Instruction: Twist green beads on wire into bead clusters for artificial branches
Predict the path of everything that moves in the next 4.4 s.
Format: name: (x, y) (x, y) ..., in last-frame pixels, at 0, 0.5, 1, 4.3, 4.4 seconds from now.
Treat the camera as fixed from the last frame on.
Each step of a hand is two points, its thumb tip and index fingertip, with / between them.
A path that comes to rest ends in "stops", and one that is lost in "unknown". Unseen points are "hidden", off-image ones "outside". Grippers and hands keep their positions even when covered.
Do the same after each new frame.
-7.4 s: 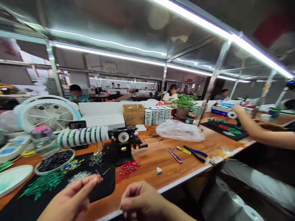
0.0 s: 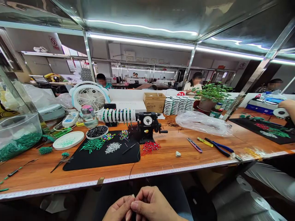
thin dark wire with green beads: (133, 196) (133, 196) hidden (154, 160) (155, 160)
right hand: (131, 204)/(136, 207) (131, 208)/(135, 206) (151, 186)/(153, 192) (158, 158)/(158, 162) (158, 157)/(158, 163)

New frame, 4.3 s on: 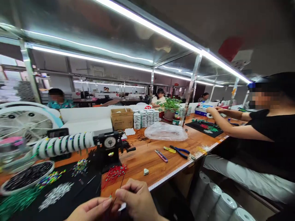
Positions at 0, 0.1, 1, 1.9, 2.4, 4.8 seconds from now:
thin dark wire with green beads: (112, 197) (112, 197) (84, 211) (101, 211) (103, 203) (107, 185)
right hand: (116, 192)/(119, 198) (115, 192)/(117, 199) outside/(106, 212) outside (107, 205)/(102, 210) (106, 183)/(103, 184)

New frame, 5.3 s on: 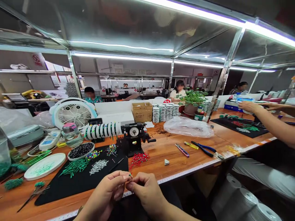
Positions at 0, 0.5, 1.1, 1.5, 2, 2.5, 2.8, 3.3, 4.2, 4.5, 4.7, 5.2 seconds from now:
thin dark wire with green beads: (130, 177) (125, 172) (122, 180) (126, 175) (119, 179) (121, 180) (119, 178) (119, 177) (124, 164) (122, 166) (123, 172) (127, 170)
left hand: (130, 175)/(130, 180) (120, 182)/(129, 179) (122, 177)/(121, 185) (121, 184)/(127, 182) (118, 183)/(122, 184) (121, 177)/(121, 183) (118, 180)/(120, 185) (118, 176)/(120, 181) (113, 177)/(126, 169) (117, 174)/(125, 170) (123, 170)/(123, 176) (126, 174)/(126, 168)
right hand: (127, 186)/(128, 191) (126, 167)/(123, 172) (126, 188)/(121, 192) (126, 166)/(125, 170) (125, 184)/(119, 186) (123, 175)/(125, 180) (124, 184)/(119, 187) (123, 169)/(124, 170) (122, 160)/(125, 167) (124, 169)/(124, 173) (127, 171)/(123, 175) (127, 169)/(125, 174)

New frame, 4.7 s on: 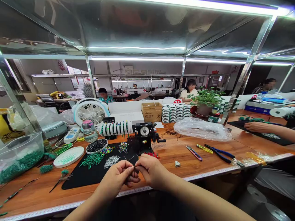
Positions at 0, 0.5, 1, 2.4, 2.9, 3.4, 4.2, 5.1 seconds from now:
thin dark wire with green beads: (135, 168) (138, 167) (137, 165) (138, 166) (138, 168) (140, 170) (140, 171) (140, 174)
left hand: (135, 166)/(135, 171) (138, 170)/(137, 165) (137, 167)/(137, 164) (138, 168)/(140, 165) (137, 164)/(137, 166) (142, 165)/(140, 169) (140, 172)/(140, 178) (137, 167)/(137, 172)
right hand: (138, 168)/(135, 171) (139, 166)/(136, 170) (139, 166)/(137, 169) (140, 168)/(138, 172) (141, 169)/(138, 174) (142, 173)/(141, 178) (143, 170)/(141, 175) (145, 176)/(144, 181)

